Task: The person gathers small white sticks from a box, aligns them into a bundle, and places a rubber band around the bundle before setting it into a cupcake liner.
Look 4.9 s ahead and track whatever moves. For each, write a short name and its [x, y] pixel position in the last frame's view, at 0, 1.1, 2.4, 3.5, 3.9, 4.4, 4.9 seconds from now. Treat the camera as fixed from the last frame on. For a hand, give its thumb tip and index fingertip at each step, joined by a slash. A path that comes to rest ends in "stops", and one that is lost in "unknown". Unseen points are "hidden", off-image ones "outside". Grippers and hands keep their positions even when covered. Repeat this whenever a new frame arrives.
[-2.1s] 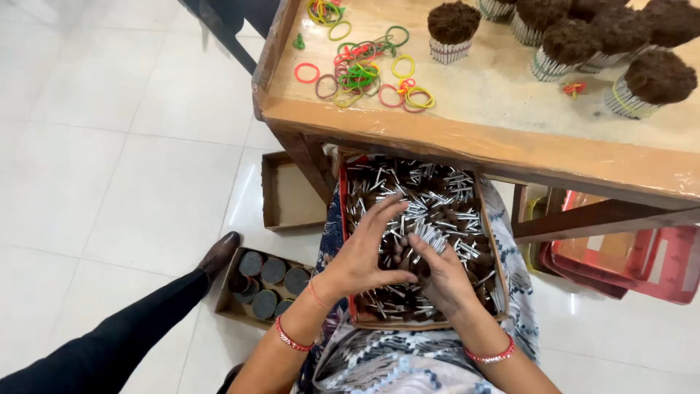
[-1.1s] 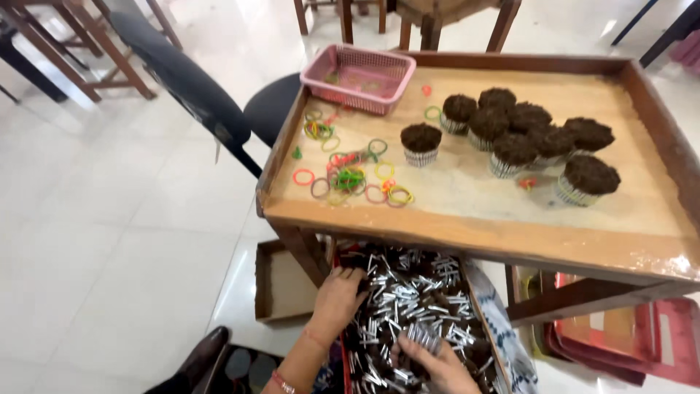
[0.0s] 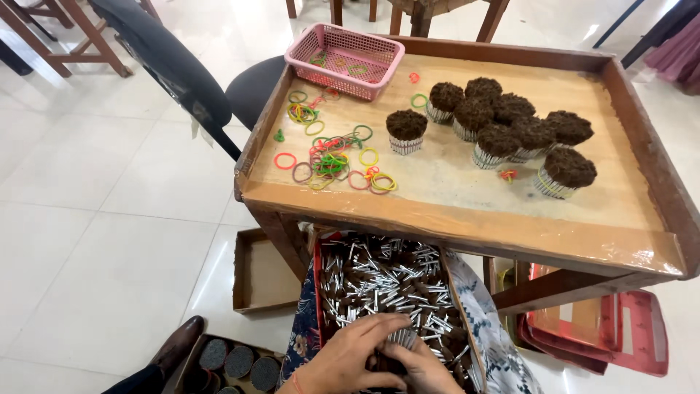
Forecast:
bundle of white sticks with brown tips: [398, 344] [400, 332] [407, 331] [419, 350] [418, 367] [423, 339] [428, 335]
left hand: [398, 374]/[404, 317] [386, 366]/[390, 350] [370, 310]/[367, 300] [421, 387]/[417, 323] outside/[437, 346] [365, 301]/[364, 292] [381, 289]/[378, 274]
right hand: [387, 343]/[382, 336] [396, 327]/[386, 330] [396, 327]/[389, 323] [406, 347]/[400, 335] [398, 364]/[397, 341] [411, 334]/[404, 337] [417, 329]/[411, 325]

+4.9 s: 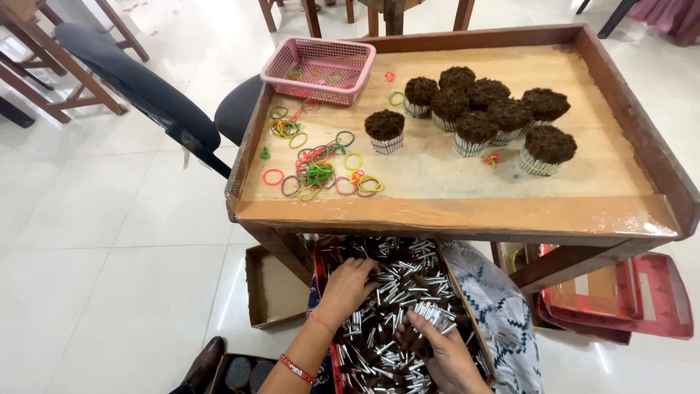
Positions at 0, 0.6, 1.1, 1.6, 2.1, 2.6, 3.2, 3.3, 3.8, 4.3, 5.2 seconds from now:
bundle of white sticks with brown tips: [428, 322] [430, 315] [415, 320] [419, 349] [417, 331] [411, 312] [415, 314] [413, 317] [411, 322] [413, 320] [415, 309]
left hand: [376, 282]/[372, 268] [400, 325]/[399, 304] [402, 311]/[400, 293] [417, 372]/[434, 340] [364, 270]/[359, 257] [376, 304]/[371, 297] [382, 313]/[380, 295] [387, 315]/[385, 300] [406, 361]/[411, 301] [386, 292]/[386, 270] [396, 330]/[387, 315]
right hand: [416, 317]/[410, 314] [417, 303]/[414, 296] [403, 321]/[398, 311] [403, 338]/[402, 312] [405, 333]/[402, 326] [400, 309]/[397, 303] [407, 308]/[401, 303] [407, 315]/[402, 305] [402, 327]/[398, 315] [401, 326]/[402, 316] [403, 308]/[401, 302]

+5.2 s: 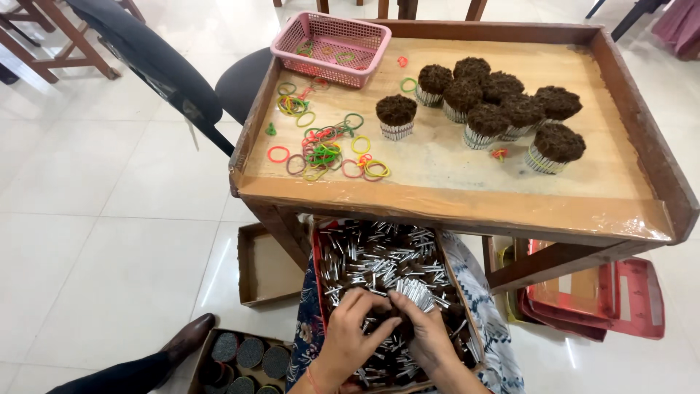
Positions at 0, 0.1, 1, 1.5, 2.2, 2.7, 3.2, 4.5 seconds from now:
bundle of white sticks with brown tips: [411, 299] [408, 305] [433, 304] [438, 305] [438, 306] [434, 306] [420, 322] [424, 309]
left hand: [393, 318]/[385, 303] [402, 330]/[389, 295] [403, 297]/[403, 287] [400, 325]/[398, 316] [415, 255]/[411, 242] [415, 317]/[410, 298] [420, 363]/[436, 298] [407, 332]/[391, 295]
right hand: [399, 297]/[396, 291] [397, 304]/[395, 299] [420, 300]/[419, 293] [427, 298]/[422, 293] [423, 302]/[421, 298] [421, 302]/[418, 293] [405, 328]/[401, 309] [411, 311]/[409, 301]

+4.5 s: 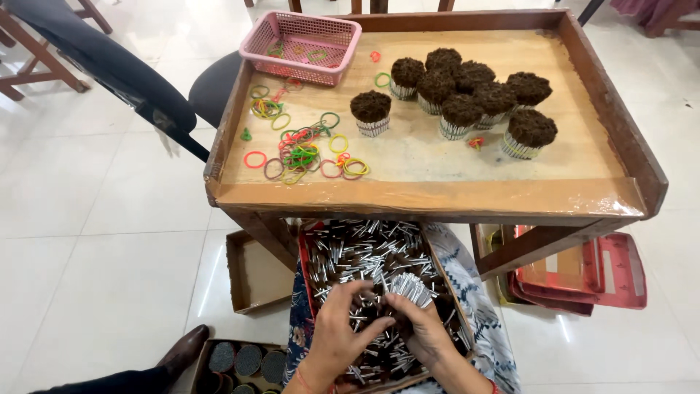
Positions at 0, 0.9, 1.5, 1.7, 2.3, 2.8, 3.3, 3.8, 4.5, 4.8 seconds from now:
bundle of white sticks with brown tips: [407, 294] [415, 302] [424, 292] [417, 295] [415, 303] [415, 289] [414, 294] [404, 325] [419, 298] [406, 288]
left hand: [389, 319]/[371, 283] [390, 274]/[387, 253] [396, 290]/[392, 279] [400, 317]/[385, 292] [363, 254]/[361, 236] [362, 259]/[359, 253] [394, 316]/[380, 270] [401, 358]/[417, 310] [355, 261]/[353, 253] [380, 296]/[377, 286]
right hand: [395, 297]/[392, 288] [401, 317]/[398, 302] [409, 292]/[410, 282] [402, 297]/[402, 285] [400, 313]/[397, 305] [400, 293]/[398, 285] [400, 295]/[400, 283] [388, 333]/[382, 309] [404, 301]/[402, 294] [391, 287]/[390, 278]

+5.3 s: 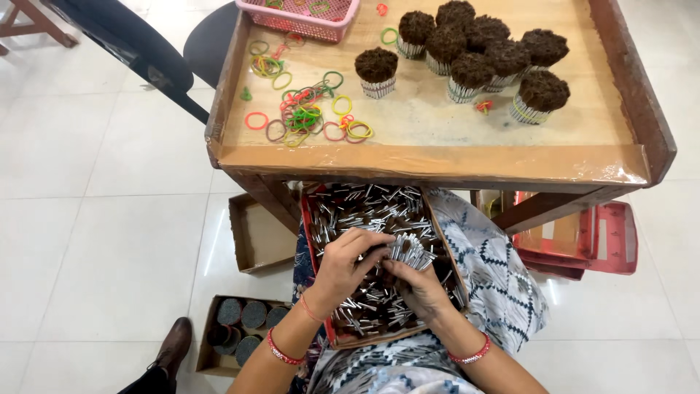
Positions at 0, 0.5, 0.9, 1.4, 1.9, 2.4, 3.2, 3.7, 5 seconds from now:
bundle of white sticks with brown tips: [407, 255] [404, 257] [408, 255] [405, 274] [416, 262] [418, 253] [402, 261] [416, 253] [416, 251]
left hand: [384, 253]/[388, 235] [393, 254]/[395, 234] [387, 273]/[392, 264] [398, 302]/[417, 252] [365, 213]/[364, 204] [372, 227]/[369, 222] [351, 216]/[350, 205] [387, 252]/[387, 237] [374, 233]/[372, 226]
right hand: [393, 264]/[393, 247] [388, 271]/[387, 254] [401, 262]/[393, 252] [388, 285]/[384, 261] [398, 276]/[396, 267] [402, 253]/[400, 247] [390, 275]/[388, 267] [402, 254]/[403, 246] [402, 252]/[403, 245]

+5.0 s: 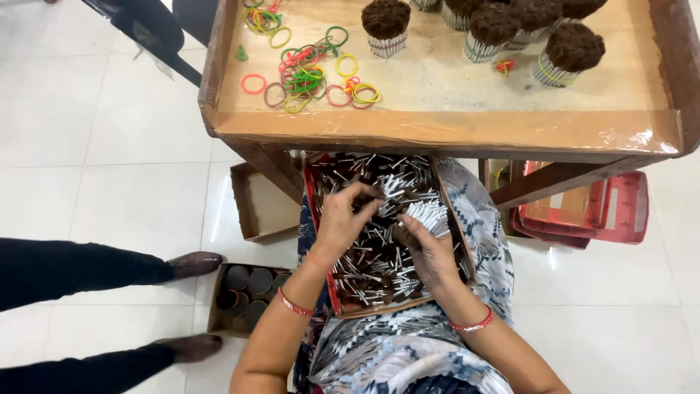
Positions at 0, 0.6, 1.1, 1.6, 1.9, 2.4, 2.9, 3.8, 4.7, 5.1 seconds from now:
bundle of white sticks with brown tips: [423, 221] [420, 221] [413, 225] [422, 220] [433, 216] [418, 227] [412, 236] [412, 240] [421, 226] [418, 230]
left hand: [378, 202]/[376, 194] [379, 220]/[383, 209] [393, 218]/[391, 206] [400, 238]/[401, 227] [397, 254]/[392, 241] [395, 235]/[395, 219] [409, 276]/[426, 217] [347, 177]/[336, 155] [384, 236]/[380, 216] [397, 227]/[395, 220]
right hand: [408, 222]/[409, 214] [408, 226]/[406, 218] [397, 239]/[395, 224] [412, 223]/[404, 218] [418, 219]/[414, 209] [400, 244]/[399, 226] [395, 254]/[393, 232] [398, 256]/[402, 237] [407, 230]/[403, 225] [401, 240]/[401, 225]

